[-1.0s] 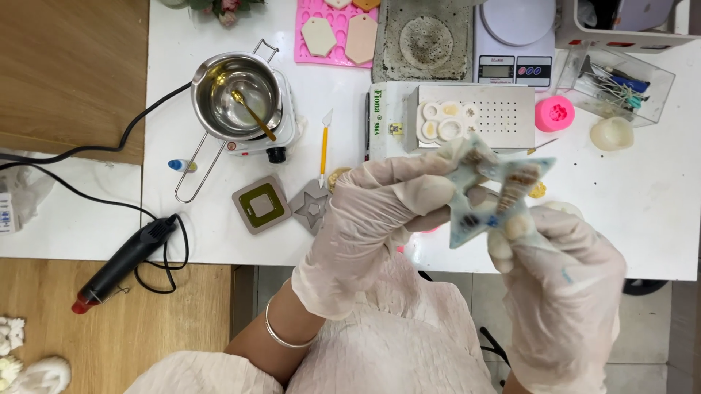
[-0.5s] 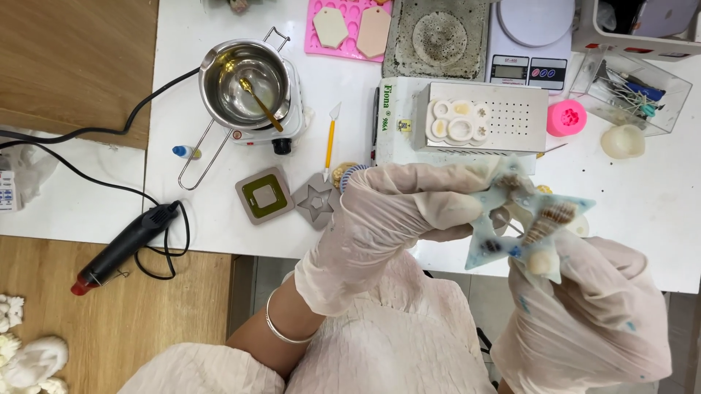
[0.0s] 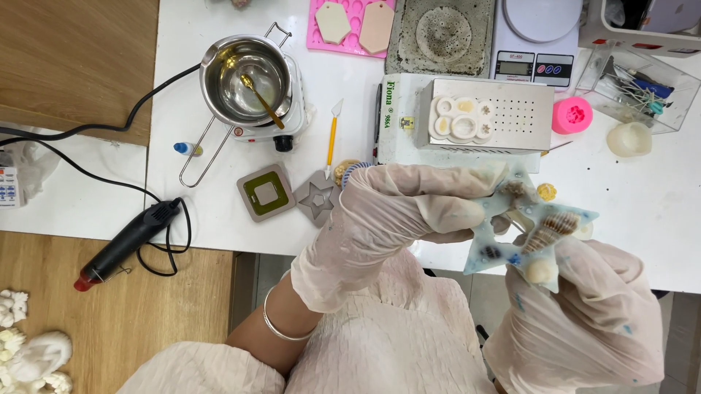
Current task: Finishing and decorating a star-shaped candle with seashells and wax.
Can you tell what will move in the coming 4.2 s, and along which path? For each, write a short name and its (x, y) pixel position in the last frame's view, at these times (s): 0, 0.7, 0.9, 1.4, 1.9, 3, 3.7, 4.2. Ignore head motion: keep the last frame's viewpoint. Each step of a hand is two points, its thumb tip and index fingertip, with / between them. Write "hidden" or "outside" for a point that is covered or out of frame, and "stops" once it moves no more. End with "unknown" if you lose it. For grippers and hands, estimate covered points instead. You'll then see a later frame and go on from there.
pale blue star-shaped candle with seashells: (526, 228) (496, 190) (480, 176) (499, 176) (508, 173) (519, 206) (528, 205) (539, 225)
left hand: (460, 206)/(478, 184) (427, 168)/(453, 157) (417, 158)/(457, 155) (437, 167)/(470, 162) (442, 160)/(478, 162) (473, 182)/(495, 165) (476, 202)/(498, 181) (497, 205)/(526, 193)
right hand: (556, 257)/(538, 269) (591, 248)/(592, 248) (590, 234)/(581, 238) (552, 218)/(582, 232) (543, 213)/(566, 208) (589, 227)/(602, 214) (582, 227)/(589, 210) (592, 225)/(617, 229)

